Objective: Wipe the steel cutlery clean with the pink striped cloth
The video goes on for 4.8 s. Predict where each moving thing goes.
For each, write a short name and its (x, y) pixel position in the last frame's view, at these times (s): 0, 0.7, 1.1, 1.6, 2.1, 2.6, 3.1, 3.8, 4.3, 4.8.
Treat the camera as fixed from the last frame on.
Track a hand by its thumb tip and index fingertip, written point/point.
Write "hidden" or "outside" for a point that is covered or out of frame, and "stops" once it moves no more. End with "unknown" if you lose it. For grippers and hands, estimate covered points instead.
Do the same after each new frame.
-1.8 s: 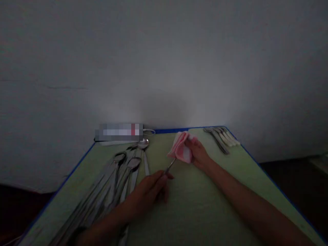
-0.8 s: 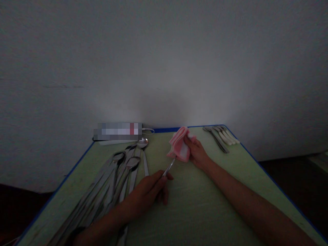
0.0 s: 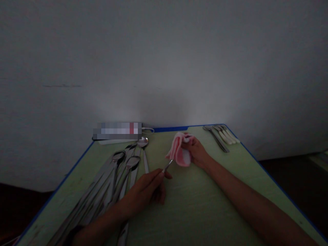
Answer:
pink and white striped cloth: (180, 150) (180, 144) (180, 151) (184, 146) (177, 146) (175, 147) (176, 146) (177, 152) (186, 145) (178, 148)
left hand: (165, 174)/(171, 178) (159, 166)/(168, 174) (165, 176)/(172, 181) (165, 174)/(172, 179) (163, 172)/(170, 178) (169, 181)/(172, 183) (169, 181)/(172, 183) (165, 173)/(171, 175) (167, 175)/(172, 178) (168, 176)/(172, 179)
right hand: (181, 144)/(184, 138) (186, 138)/(184, 137) (181, 147)/(182, 140) (194, 131)/(184, 138) (180, 145)/(177, 143) (180, 141)/(179, 143) (182, 141)/(179, 141) (185, 149)/(181, 141) (190, 136)/(184, 134) (184, 140)/(179, 142)

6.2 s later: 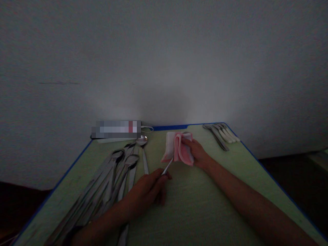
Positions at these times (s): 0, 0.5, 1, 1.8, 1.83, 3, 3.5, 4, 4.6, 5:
pink and white striped cloth: (178, 148) (178, 149) (178, 148) (178, 147) (178, 147) (177, 148) (175, 143) (181, 134) (174, 136) (182, 123)
long steel spoon: (173, 159) (172, 160) (172, 160) (173, 159) (173, 159) (172, 159) (171, 158) (176, 147) (170, 149) (162, 140)
left hand: (167, 178)/(171, 182) (168, 178)/(171, 182) (168, 178)/(172, 182) (168, 179)/(171, 183) (168, 179)/(172, 183) (168, 177)/(171, 176) (167, 167)/(165, 173) (164, 165)/(162, 168) (155, 170)/(156, 172) (132, 151)/(136, 157)
right hand: (181, 139)/(180, 140) (180, 142)/(179, 141) (181, 138)/(179, 141) (184, 134)/(179, 139) (185, 134)/(179, 138) (180, 140)/(178, 140) (177, 135)/(176, 136) (188, 128)/(185, 128) (184, 127)/(179, 129) (186, 119)/(176, 111)

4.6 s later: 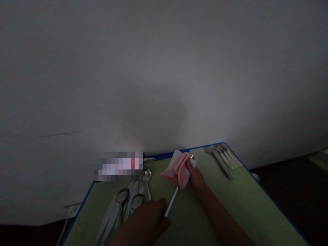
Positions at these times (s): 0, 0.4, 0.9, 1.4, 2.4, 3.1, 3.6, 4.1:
pink and white striped cloth: (179, 169) (192, 190) (221, 219) outside (232, 177) (195, 161) (219, 240) (203, 163)
long steel spoon: (177, 188) (170, 187) (184, 211) (187, 237) (202, 196) (189, 177) (188, 180) (188, 184)
left hand: (165, 220)/(166, 220) (142, 212)/(146, 212) (159, 234)/outside outside (168, 219)/(172, 232) (171, 201)/(170, 211) unknown
right hand: (188, 160)/(183, 158) (195, 186)/(184, 172) (218, 216)/(204, 216) outside (250, 170)/(225, 166) (216, 157)/(197, 159) (215, 234)/(200, 230) (220, 159)/(207, 154)

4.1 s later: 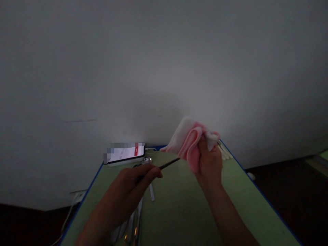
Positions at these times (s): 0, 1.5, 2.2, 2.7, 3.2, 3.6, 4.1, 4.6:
pink and white striped cloth: (191, 141) (209, 184) (193, 141) (174, 147) (184, 142) (172, 150) (166, 152) (183, 144)
long steel spoon: (179, 159) (183, 172) (187, 159) (177, 159) (177, 157) (178, 152) (180, 145) (186, 157)
left hand: (156, 172)/(159, 179) (152, 174)/(157, 171) (169, 177)/(171, 184) (165, 174)/(166, 179) (158, 175)/(160, 181) (168, 174)/(171, 177) (172, 173)/(172, 185) (179, 179)/(173, 194)
right hand: (202, 137)/(195, 137) (201, 178)/(198, 179) (205, 135)/(195, 138) (189, 142)/(177, 143) (195, 139)/(187, 140) (182, 145)/(175, 151) (179, 147)/(174, 155) (192, 141)/(186, 147)

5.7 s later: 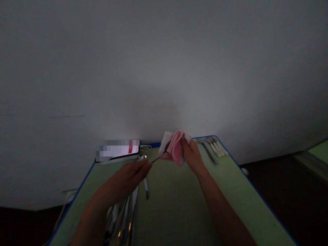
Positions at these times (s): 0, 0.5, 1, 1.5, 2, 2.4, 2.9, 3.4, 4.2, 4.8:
pink and white striped cloth: (175, 147) (179, 171) (179, 169) (179, 169) (179, 169) (179, 169) (179, 169) (179, 169) (179, 169) (175, 179)
long steel spoon: (160, 156) (168, 156) (197, 142) (208, 147) (209, 149) (197, 154) (198, 154) (199, 153) (200, 154) (197, 157)
long steel spoon: (145, 178) (145, 178) (145, 178) (145, 178) (145, 178) (145, 178) (145, 178) (145, 178) (143, 179) (149, 183)
left hand: (152, 165)/(148, 177) (163, 165)/(163, 173) (174, 173)/(177, 175) (174, 181)/(176, 181) (174, 182)/(175, 182) (173, 181)/(174, 182) unknown
right hand: (183, 138)/(176, 141) (172, 154)/(167, 158) (194, 137)/(192, 140) (209, 146)/(206, 143) (210, 147)/(209, 145) (198, 154)/(198, 154) (198, 153)/(199, 152) (200, 151)/(201, 152) (194, 149)/(197, 148) (173, 176)/(171, 164)

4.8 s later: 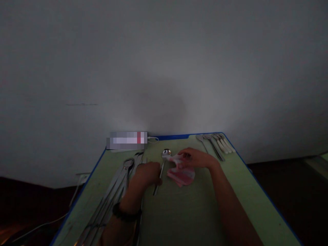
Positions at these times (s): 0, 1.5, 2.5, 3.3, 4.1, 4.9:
pink and white striped cloth: (181, 171) (221, 126) (194, 137) (203, 143) (198, 151) (183, 137)
long steel spoon: (161, 171) (163, 155) (174, 158) (168, 153) (171, 148) (172, 152)
left hand: (159, 181)/(157, 177) (161, 157)/(164, 162) (170, 161)/(170, 168) (168, 156)/(168, 162) (167, 154)/(169, 154) (173, 157)/(172, 161)
right hand: (180, 168)/(178, 157) (228, 127)/(225, 122) (210, 132)/(208, 130) (205, 133)/(205, 137) (203, 134)/(199, 138) (193, 131)/(187, 144)

